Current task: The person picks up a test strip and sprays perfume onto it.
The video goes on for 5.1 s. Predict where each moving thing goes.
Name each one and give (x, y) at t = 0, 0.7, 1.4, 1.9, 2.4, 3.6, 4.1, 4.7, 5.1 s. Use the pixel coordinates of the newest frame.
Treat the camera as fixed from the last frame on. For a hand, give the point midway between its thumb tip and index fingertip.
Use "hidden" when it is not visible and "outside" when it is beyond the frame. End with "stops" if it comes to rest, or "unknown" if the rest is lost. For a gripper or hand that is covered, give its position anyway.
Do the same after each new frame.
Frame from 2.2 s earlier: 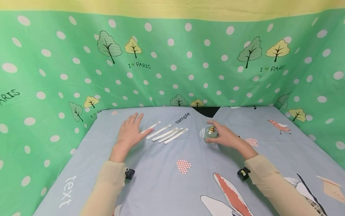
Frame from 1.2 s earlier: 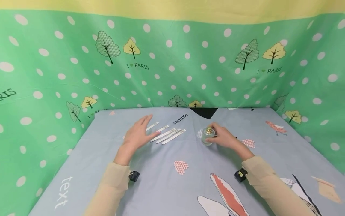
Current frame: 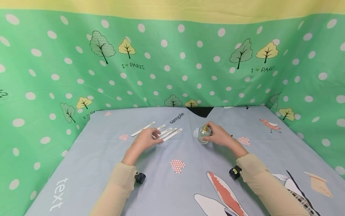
glass perfume bottle with gold sprayer: (204, 135) (204, 135) (203, 135) (204, 135) (204, 135) (207, 127) (208, 118) (206, 117) (204, 116)
white paper test strip: (171, 136) (171, 136) (170, 136) (171, 136) (170, 138) (169, 121) (166, 113) (168, 111) (170, 111)
left hand: (159, 139) (157, 144) (157, 143) (156, 144) (156, 145) (154, 126) (152, 119) (153, 118) (155, 117)
right hand: (202, 134) (202, 133) (202, 133) (202, 133) (202, 133) (205, 122) (208, 112) (206, 110) (201, 111)

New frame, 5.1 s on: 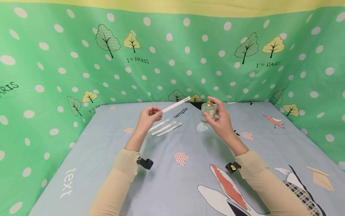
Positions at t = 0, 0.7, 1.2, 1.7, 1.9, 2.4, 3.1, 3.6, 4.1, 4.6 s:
white paper test strip: (175, 106) (176, 105) (177, 106) (176, 106) (175, 107) (176, 108) (171, 107) (162, 105) (152, 103) (143, 102)
left hand: (160, 111) (161, 111) (162, 112) (161, 112) (161, 113) (161, 114) (156, 113) (148, 111) (138, 109) (129, 108)
right hand: (205, 106) (200, 106) (199, 106) (203, 105) (203, 105) (201, 103) (209, 100) (206, 103) (207, 105) (208, 107)

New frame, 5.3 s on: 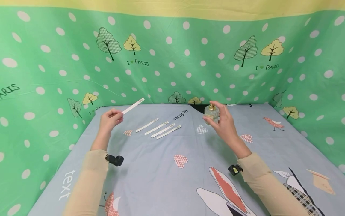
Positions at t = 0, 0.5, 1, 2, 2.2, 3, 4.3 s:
white paper test strip: (132, 107) (129, 110) (133, 115) (121, 138) (120, 141) (121, 146) (125, 143)
left hand: (119, 113) (116, 116) (118, 118) (104, 142) (103, 146) (103, 154) (117, 133)

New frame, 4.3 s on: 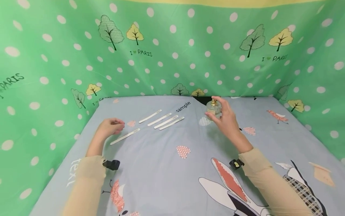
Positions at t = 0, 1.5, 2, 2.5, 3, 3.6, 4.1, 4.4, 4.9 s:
glass perfume bottle with gold sprayer: (214, 109) (211, 113) (213, 112) (214, 112) (214, 109) (212, 103) (211, 102) (210, 104) (206, 103)
white paper test strip: (150, 116) (150, 116) (148, 113) (143, 106) (140, 103) (126, 112) (123, 117) (126, 118) (141, 114)
left hand: (121, 125) (138, 121) (135, 119) (130, 113) (126, 111) (111, 123) (108, 129) (110, 130) (125, 124)
right hand: (208, 105) (206, 108) (208, 108) (208, 109) (209, 106) (207, 100) (207, 99) (206, 100) (202, 100)

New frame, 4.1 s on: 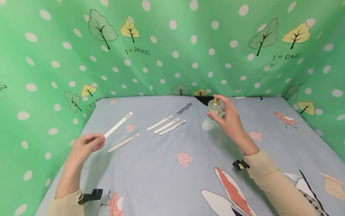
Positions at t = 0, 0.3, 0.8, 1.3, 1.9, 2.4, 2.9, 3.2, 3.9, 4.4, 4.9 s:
glass perfume bottle with gold sprayer: (216, 109) (215, 110) (210, 109) (205, 109) (200, 110) (198, 112) (196, 113) (197, 113) (200, 113) (202, 114) (202, 115)
white paper test strip: (118, 125) (121, 126) (137, 121) (148, 119) (157, 115) (164, 113) (169, 114) (167, 112) (162, 111) (149, 116) (140, 125)
left hand: (102, 138) (105, 138) (121, 131) (131, 128) (141, 124) (147, 122) (153, 122) (151, 120) (145, 120) (133, 125) (125, 134)
right hand: (210, 105) (209, 106) (205, 106) (200, 106) (194, 107) (191, 109) (189, 111) (190, 111) (193, 110) stops

